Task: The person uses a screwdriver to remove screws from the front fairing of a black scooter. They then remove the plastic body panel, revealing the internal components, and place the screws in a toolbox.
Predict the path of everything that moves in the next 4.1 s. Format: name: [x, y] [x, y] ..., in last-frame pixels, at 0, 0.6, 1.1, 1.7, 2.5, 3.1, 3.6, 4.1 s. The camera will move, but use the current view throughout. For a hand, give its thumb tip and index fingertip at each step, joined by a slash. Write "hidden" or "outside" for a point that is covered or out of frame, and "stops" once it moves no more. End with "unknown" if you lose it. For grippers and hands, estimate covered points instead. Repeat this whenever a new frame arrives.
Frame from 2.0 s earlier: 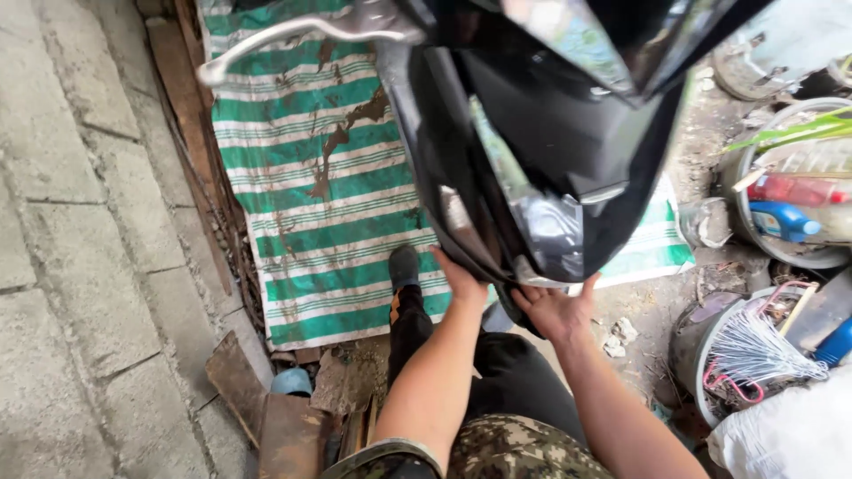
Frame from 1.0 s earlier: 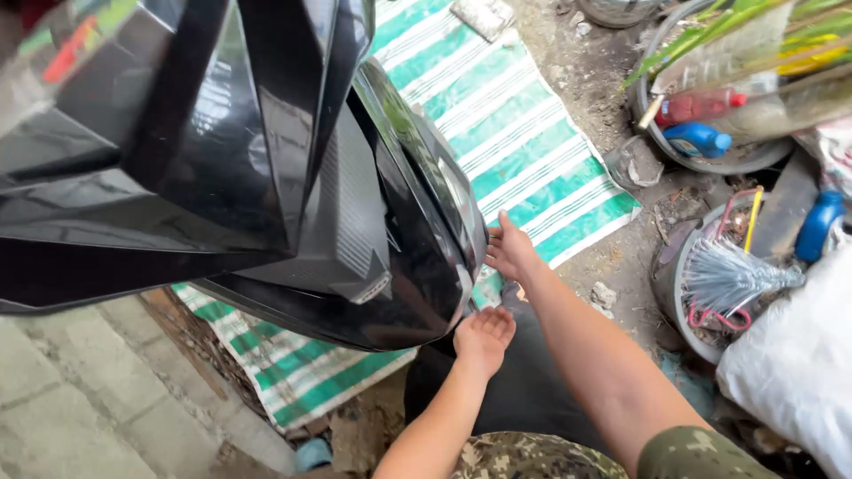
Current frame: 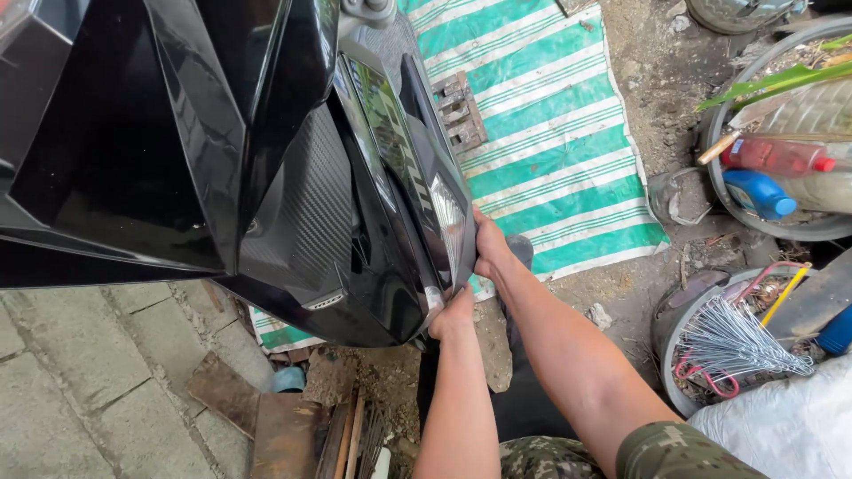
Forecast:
black scooter front fairing panel: [359, 226] [362, 236] [367, 244] [361, 263] [361, 265] [372, 267] [376, 262] [374, 257]
left hand: [434, 311]/[439, 288] [415, 323]/[422, 296] [416, 353]/[418, 374] [121, 213]/[139, 211] [279, 307]/[313, 309] [285, 304]/[312, 299] [288, 300]/[302, 297] [169, 268]/[160, 249]
right hand: [470, 205]/[450, 222] [495, 209]/[464, 226] [467, 284]/[431, 293] [468, 283]/[445, 277] [427, 294]/[406, 278] [435, 289]/[414, 279] stops

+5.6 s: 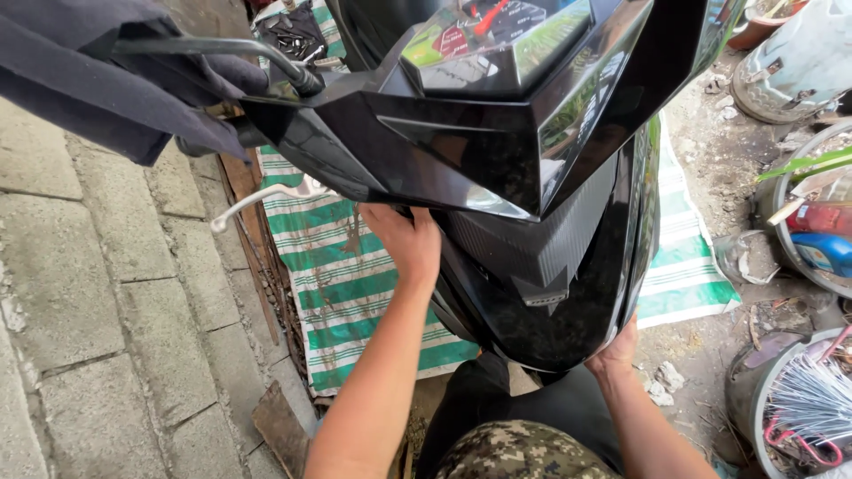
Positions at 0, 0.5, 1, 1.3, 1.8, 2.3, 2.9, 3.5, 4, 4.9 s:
black scooter front fairing panel: [546, 266] [538, 265] [535, 259] [535, 267] [546, 273] [558, 278] [546, 306] [523, 336] [527, 337] [514, 349]
left hand: [413, 189]/[380, 184] [473, 196]/[440, 173] [460, 218]/[420, 162] [457, 229]/[421, 170] [459, 229]/[425, 174] [489, 227]/[456, 164] [483, 269]/[428, 225] [413, 274]/[387, 274] [422, 253]/[404, 270] [419, 302]/[432, 271]
right hand: [621, 288]/[587, 283] [627, 291]/[595, 284] [630, 294]/[600, 288] [631, 293]/[603, 289] [638, 304]/[611, 299] [648, 304]/[623, 299] [645, 324]/[625, 320] [622, 350]/[603, 345] [603, 335]/[583, 329] [637, 324]/[658, 320]

